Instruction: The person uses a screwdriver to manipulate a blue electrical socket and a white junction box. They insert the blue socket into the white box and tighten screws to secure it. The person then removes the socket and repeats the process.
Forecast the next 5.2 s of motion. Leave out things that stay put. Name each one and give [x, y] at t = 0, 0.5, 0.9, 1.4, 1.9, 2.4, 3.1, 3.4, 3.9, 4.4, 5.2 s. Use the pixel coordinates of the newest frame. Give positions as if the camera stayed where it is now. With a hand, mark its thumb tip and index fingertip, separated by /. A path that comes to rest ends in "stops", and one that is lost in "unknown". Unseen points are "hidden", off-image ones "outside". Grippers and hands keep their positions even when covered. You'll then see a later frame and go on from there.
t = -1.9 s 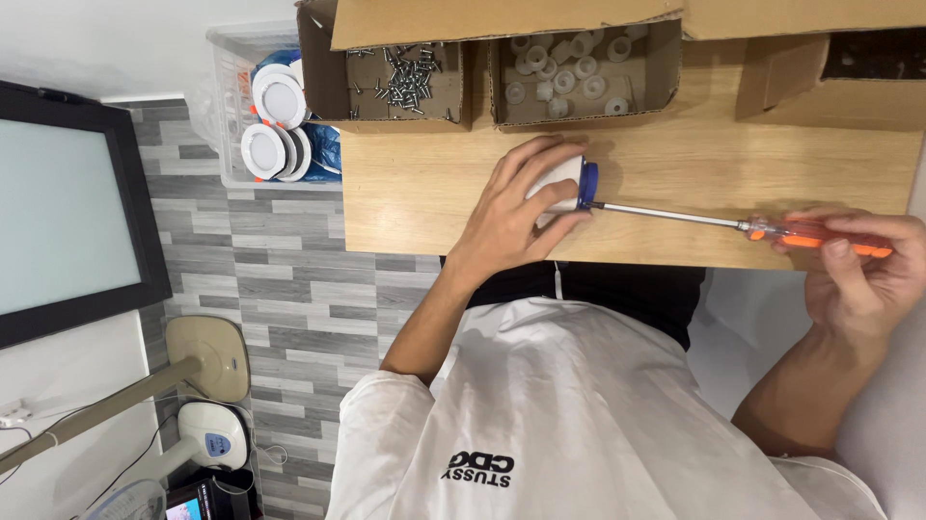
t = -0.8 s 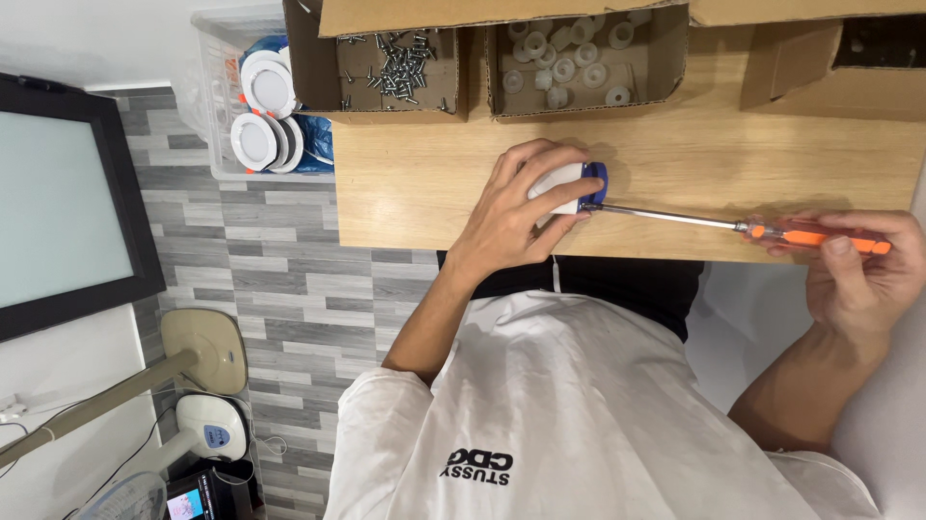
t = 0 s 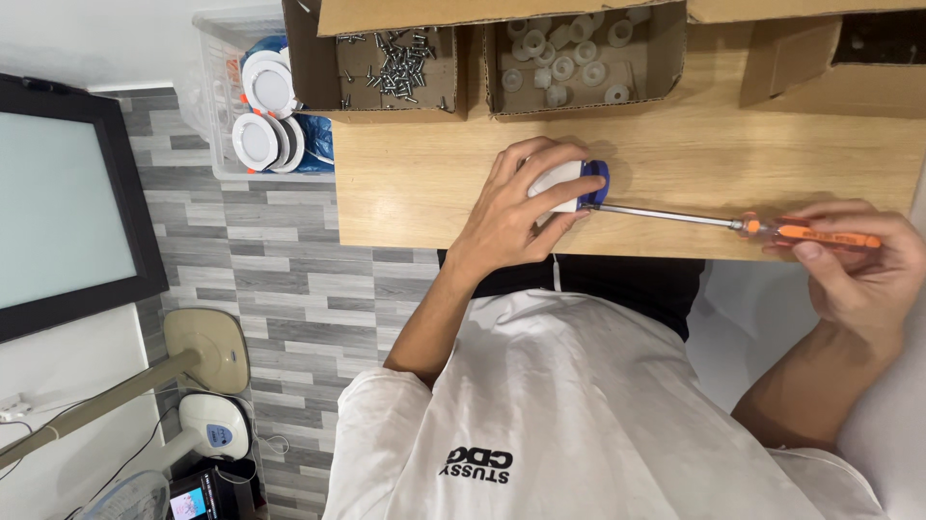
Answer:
right hand: [801, 244]/[820, 228] [796, 229]/[798, 220] [811, 223]/[789, 218] [812, 226]/[802, 212] [805, 231]/[809, 213] [790, 239]/[814, 223] [808, 240]/[811, 213] [800, 228]/[801, 221] [809, 211]/[792, 213] [811, 210]/[793, 207] [804, 225]/[811, 218]

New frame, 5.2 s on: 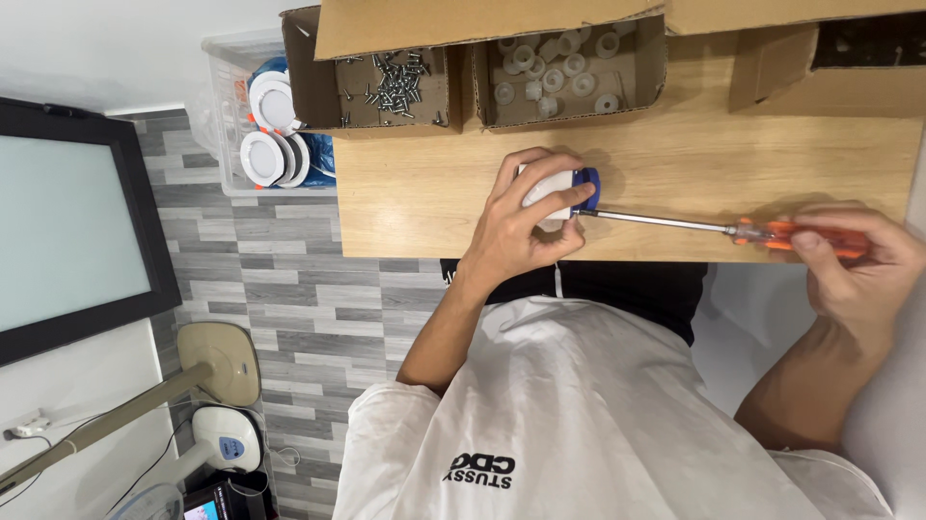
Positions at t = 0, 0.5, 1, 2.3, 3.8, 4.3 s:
orange-handled screwdriver: [731, 230] [735, 228] [747, 228] [758, 217] [722, 225] [717, 231]
left hand: [569, 207]/[589, 189] [575, 205]/[589, 190] [591, 207]/[588, 201] [592, 218]/[570, 167] [573, 213]/[580, 195] [571, 213]/[581, 196]
right hand: [800, 224]/[808, 217] [782, 246]/[805, 237] [802, 249]/[825, 253] [857, 228]/[861, 216] [792, 228]/[801, 215] [793, 213]/[777, 213]

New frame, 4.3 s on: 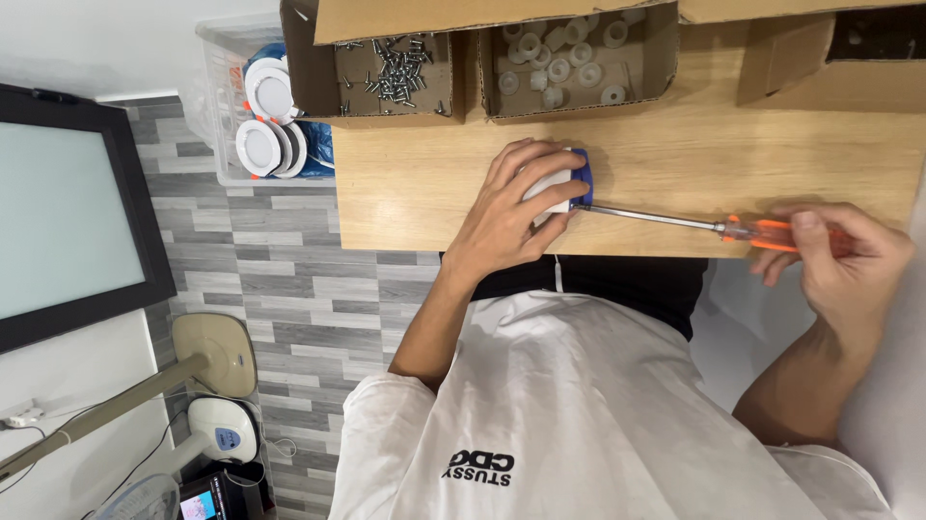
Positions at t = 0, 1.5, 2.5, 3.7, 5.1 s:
right hand: [799, 210]/[782, 210] [780, 224]/[792, 216] [798, 199]/[787, 200] [792, 208]/[794, 202] [805, 241]/[815, 233]

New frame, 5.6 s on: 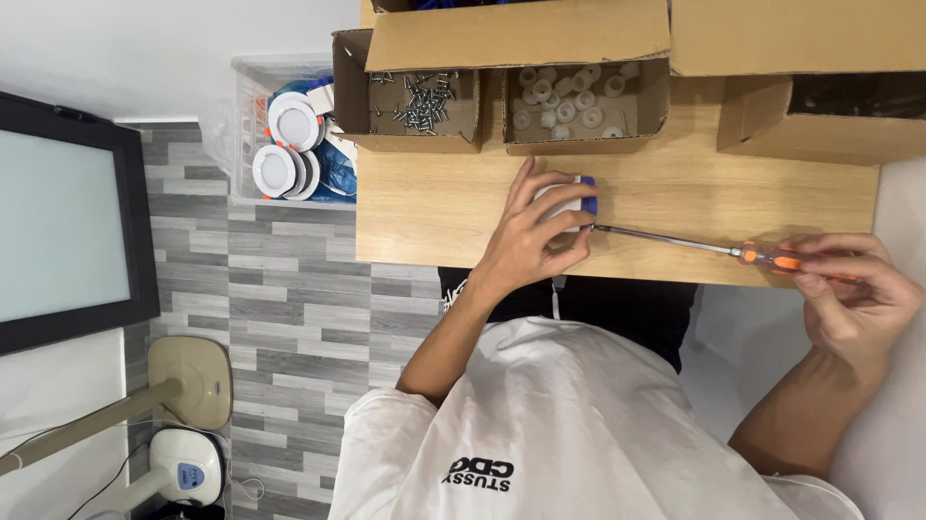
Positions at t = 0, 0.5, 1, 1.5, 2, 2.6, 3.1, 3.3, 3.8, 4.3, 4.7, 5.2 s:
orange-handled screwdriver: [736, 253] [745, 253] [759, 249] [746, 207] [731, 201] [708, 198] stops
blue electrical socket: [589, 199] [589, 199] [589, 197] [593, 202] [593, 202] [591, 205] [597, 220] [595, 227] [592, 225] [597, 235] [612, 244] [496, 194]
white junction box: [558, 205] [558, 203] [560, 200] [562, 202] [562, 202] [569, 210] [568, 231] [573, 227] [586, 218] [600, 208] stops
small metal screw: [590, 227] [595, 226] [594, 224] [547, 205] hidden hidden hidden hidden hidden hidden hidden hidden
left hand: [589, 231]/[588, 226] [593, 229]/[592, 224] [590, 226]/[590, 222] [547, 213]/[535, 206] [472, 155]/[455, 154] [603, 235]/[593, 173] [615, 253]/[608, 189] [612, 257]/[608, 197] [609, 263]/[626, 213] [600, 273]/[614, 226] [609, 281]/[622, 234] [490, 229]/[471, 185]
right hand: [798, 270]/[808, 266] [813, 271]/[821, 269] [831, 267]/[840, 263] [808, 223]/[822, 222] [766, 221]/[794, 205] [739, 215]/[758, 204] [755, 214]/[776, 201] [760, 216]/[771, 205] [610, 266]/[637, 191] [635, 249]/[632, 210] [643, 231]/[644, 223] [833, 202]/[829, 197]

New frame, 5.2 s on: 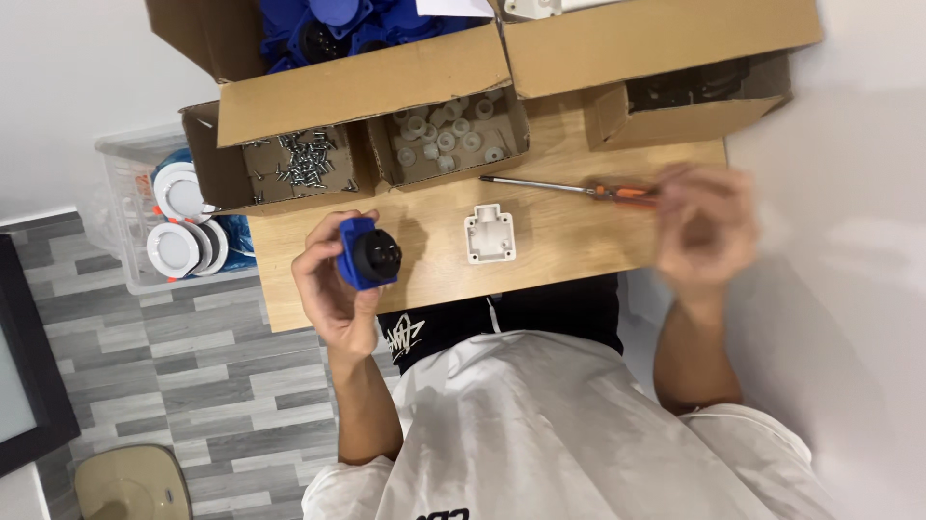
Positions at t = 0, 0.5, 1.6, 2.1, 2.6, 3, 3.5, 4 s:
orange-handled screwdriver: [587, 191] [587, 191] [547, 266] [537, 274] [524, 288] [527, 283] [536, 284] [546, 281]
blue electrical socket: [368, 254] [400, 270] [430, 264] [436, 269] [433, 272] [437, 270] [431, 265] [447, 263]
left hand: [376, 286]/[347, 247] [374, 284]/[399, 242] [405, 264]/[437, 232] [427, 265]/[452, 239] [434, 259]/[454, 252] [437, 258]/[456, 251] [424, 255]/[444, 244] [442, 253]/[457, 246]
right hand: [674, 191]/[668, 189] [604, 173]/[598, 165] [571, 259]/[544, 263] [559, 262]/[529, 276] [546, 281]/[520, 286] [550, 282]/[519, 284] [549, 275]/[518, 287] [551, 270]/[518, 286]

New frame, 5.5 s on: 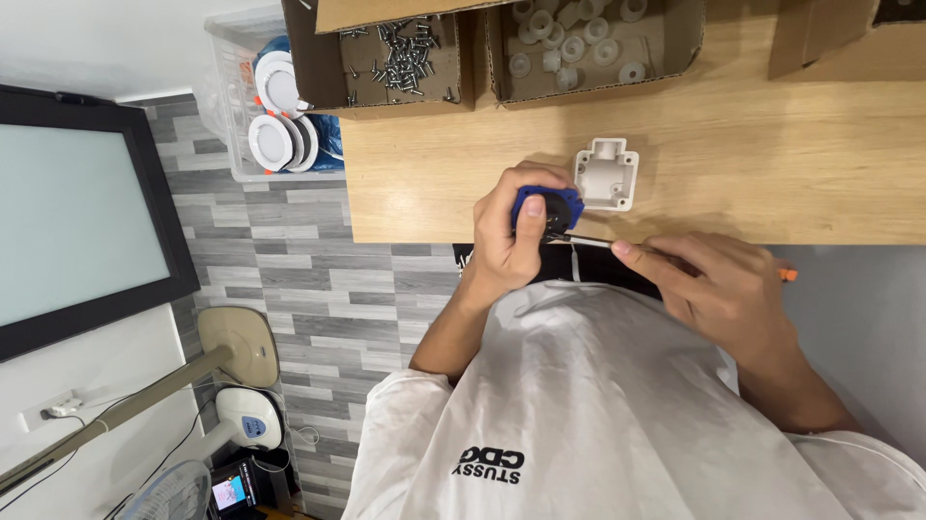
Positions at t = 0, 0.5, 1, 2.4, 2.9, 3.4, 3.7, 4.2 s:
orange-handled screwdriver: [658, 256] [613, 261] [625, 257] [673, 263] [670, 262] [669, 262] [669, 262] [686, 274]
blue electrical socket: [548, 211] [546, 214] [534, 220] [568, 235] [571, 233] [581, 235] [582, 233] [569, 242]
left hand: [535, 201]/[560, 188] [533, 190]/[564, 188] [523, 214]/[547, 193] [591, 261]/[565, 197] [592, 256]/[577, 197] [605, 272]/[583, 189] [605, 276]/[580, 187] [595, 278]/[578, 190]
right hand: [659, 240]/[621, 254] [620, 261]/[595, 256] [626, 266]/[612, 249] [664, 261]/[654, 250] [659, 258]/[647, 250] [659, 259]/[650, 251] [657, 258]/[648, 250] [646, 282]/[655, 255]

